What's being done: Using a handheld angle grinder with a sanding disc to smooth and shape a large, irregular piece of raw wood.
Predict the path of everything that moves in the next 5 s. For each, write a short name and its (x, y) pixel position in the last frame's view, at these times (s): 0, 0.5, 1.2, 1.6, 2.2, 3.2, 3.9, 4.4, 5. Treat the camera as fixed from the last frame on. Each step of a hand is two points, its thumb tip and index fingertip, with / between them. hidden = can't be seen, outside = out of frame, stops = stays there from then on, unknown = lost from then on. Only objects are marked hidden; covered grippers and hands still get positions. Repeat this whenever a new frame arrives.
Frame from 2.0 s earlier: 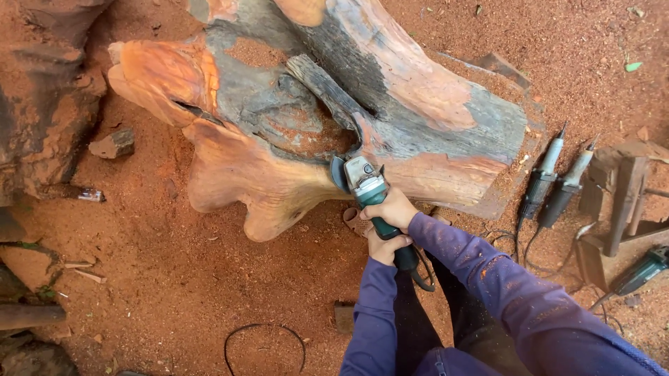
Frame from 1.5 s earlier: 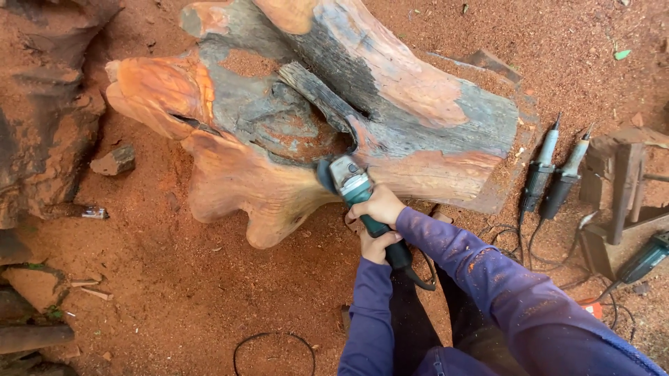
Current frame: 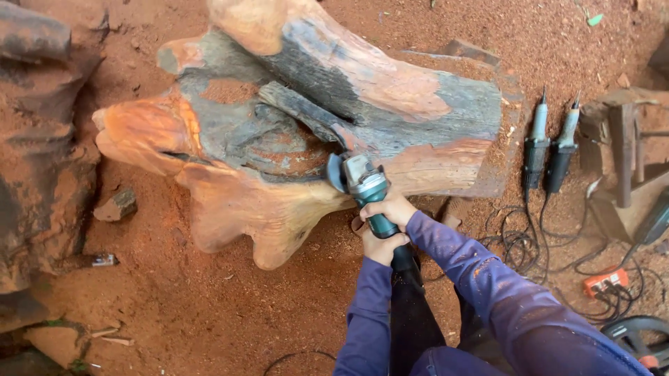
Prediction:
teal angle grinder: (373, 196) (400, 188) (374, 206) (367, 210) (380, 202) (380, 193) (397, 181) (404, 182) (408, 189)
left hand: (411, 239)/(397, 227) (426, 236)/(412, 223) (410, 250)/(395, 236) (409, 251)/(394, 238) (412, 247)/(398, 234) (412, 237)/(399, 223) (427, 227)/(412, 212) (436, 232)/(421, 220) (437, 240)/(423, 226)
right hand: (357, 219)/(363, 195) (380, 205)/(386, 193) (357, 225)/(364, 213) (357, 227)/(364, 220) (360, 214)/(368, 210) (369, 205)/(371, 201) (381, 195)/(385, 189) (390, 196)/(395, 190) (393, 202)/(400, 189)

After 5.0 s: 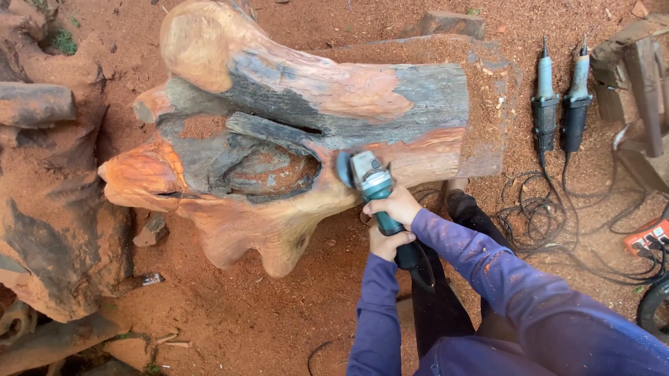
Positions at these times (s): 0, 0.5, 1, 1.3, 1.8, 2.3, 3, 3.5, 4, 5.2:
teal angle grinder: (378, 192) (352, 207) (380, 197) (393, 184) (390, 189) (402, 184) (415, 177) (422, 174) (426, 172) (446, 170)
left hand: (416, 238)/(402, 225) (398, 242)/(383, 231) (419, 239)/(405, 225) (430, 232)/(416, 217) (429, 235)/(417, 220) (442, 232)/(429, 217) (455, 224)/(441, 210) (458, 223)/(442, 205) (456, 220)/(442, 204) (486, 216)/(469, 202)
right hand: (361, 210)/(369, 195) (339, 228)/(344, 214) (364, 213)/(372, 205) (376, 197)/(385, 191) (376, 205)/(386, 195) (390, 197)/(398, 191) (397, 194)/(405, 185) (400, 192)/(406, 180) (401, 191)/(412, 173) (429, 189)/(434, 175)

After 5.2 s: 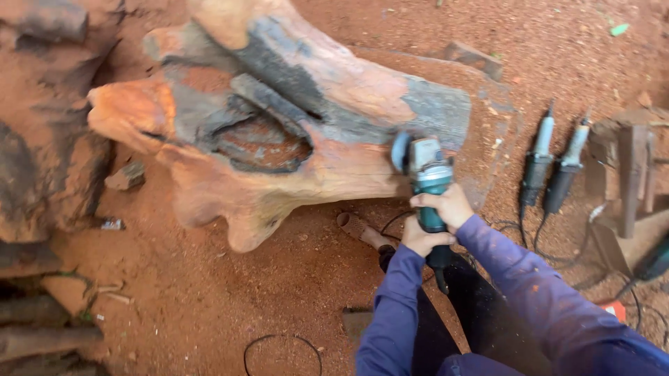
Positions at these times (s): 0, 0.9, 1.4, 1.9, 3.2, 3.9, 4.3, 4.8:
teal angle grinder: (432, 188) (402, 201) (410, 193) (412, 187) (366, 180) (374, 177) (362, 173) (354, 166)
left hand: (456, 242)/(445, 225) (429, 251)/(416, 232) (436, 247)/(424, 227) (439, 241)/(429, 224) (401, 226)/(386, 212) (408, 225)/(396, 212) (398, 222)/(384, 210) (388, 213)/(374, 201)
right hand: (410, 201)/(419, 190) (382, 214)/(390, 208) (388, 207)/(400, 203) (391, 198)/(401, 190) (348, 193)/(355, 191) (357, 189)/(364, 187) (342, 189)/(347, 185) (333, 175)/(344, 165)

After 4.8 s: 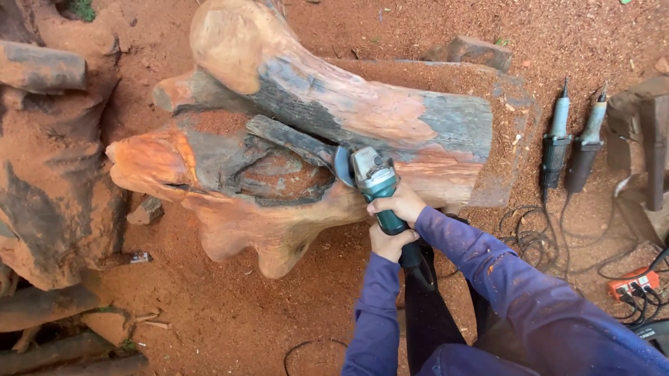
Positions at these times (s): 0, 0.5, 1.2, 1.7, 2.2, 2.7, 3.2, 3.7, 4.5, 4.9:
teal angle grinder: (380, 192) (366, 191) (365, 185) (373, 174) (371, 195) (372, 184) (371, 186) (385, 189) (365, 201) (371, 192)
left hand: (420, 234)/(403, 221) (415, 225)/(400, 217) (411, 220)/(396, 206) (412, 220)/(400, 206) (415, 232)/(398, 220) (416, 223)/(401, 210) (420, 222)/(404, 212) (430, 223)/(413, 213) (414, 232)/(397, 224) (419, 225)/(401, 218)
right hand: (363, 207)/(371, 194) (353, 208)/(361, 202) (352, 199)/(362, 193) (354, 191)/(363, 182) (360, 213)/(365, 206) (359, 200)/(365, 191) (361, 205)/(367, 195) (369, 219)/(374, 206) (351, 223)/(356, 220) (358, 214)/(362, 212)

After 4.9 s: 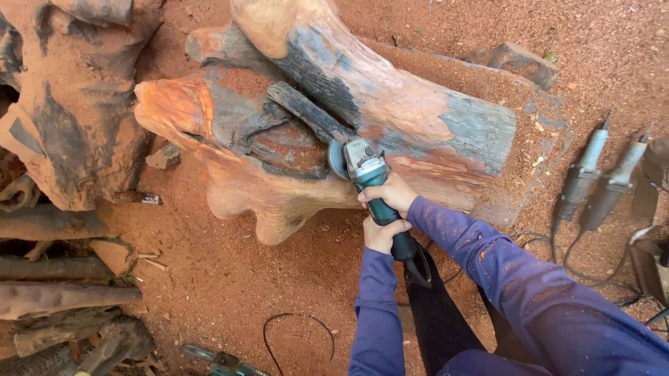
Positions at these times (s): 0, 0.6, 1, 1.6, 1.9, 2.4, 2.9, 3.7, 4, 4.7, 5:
teal angle grinder: (372, 182) (382, 176) (379, 177) (381, 168) (364, 169) (358, 166) (359, 161) (367, 177) (379, 184) (404, 184) (389, 188)
left hand: (412, 225)/(397, 214) (419, 225)/(405, 213) (410, 228)/(399, 213) (406, 226)/(400, 206) (388, 225)/(379, 204) (374, 221)/(369, 203) (368, 219)/(364, 200) (391, 232)/(380, 211) (401, 236)/(390, 217) (417, 235)/(410, 217) (412, 234)/(402, 221)
right hand: (353, 199)/(359, 199) (361, 190)/(370, 185) (358, 187)/(369, 182) (363, 176)/(374, 170) (338, 175)/(353, 169) (328, 171)/(344, 162) (330, 162)/(341, 164) (348, 189)/(359, 179) (356, 191)/(369, 181) (376, 196)/(387, 184) (366, 204)/(373, 192)

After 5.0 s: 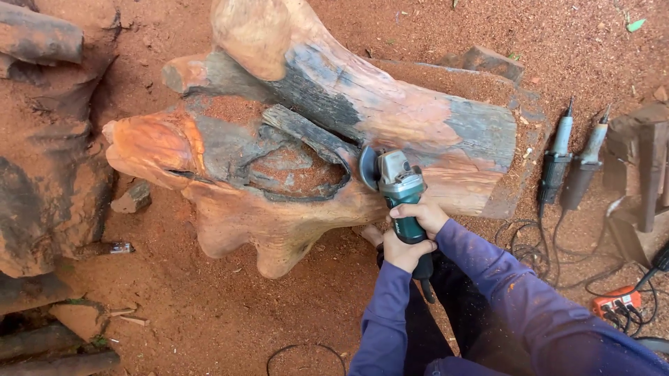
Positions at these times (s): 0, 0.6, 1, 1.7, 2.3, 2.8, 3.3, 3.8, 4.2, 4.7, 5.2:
teal angle grinder: (405, 198) (413, 196) (435, 197) (366, 213) (365, 207) (387, 212) (391, 206) (398, 204) (397, 201) (428, 208) (402, 202)
left hand: (436, 242)/(422, 230) (448, 245)/(433, 229) (459, 244)/(444, 229) (391, 264)/(379, 248) (375, 264)/(366, 246) (394, 268)/(384, 251) (409, 265)/(396, 248) (421, 261)/(406, 244) (422, 254)/(406, 240) (445, 265)/(433, 247) (437, 256)/(422, 245)
right hand: (386, 219)/(389, 206) (396, 217)/(400, 203) (412, 217)/(416, 199) (352, 223)/(358, 218) (350, 214)/(356, 211) (368, 220)/(373, 218) (376, 221)/(380, 217) (384, 220)/(390, 213) (382, 217)/(385, 211) (412, 222)/(413, 217) (387, 220)/(391, 212)

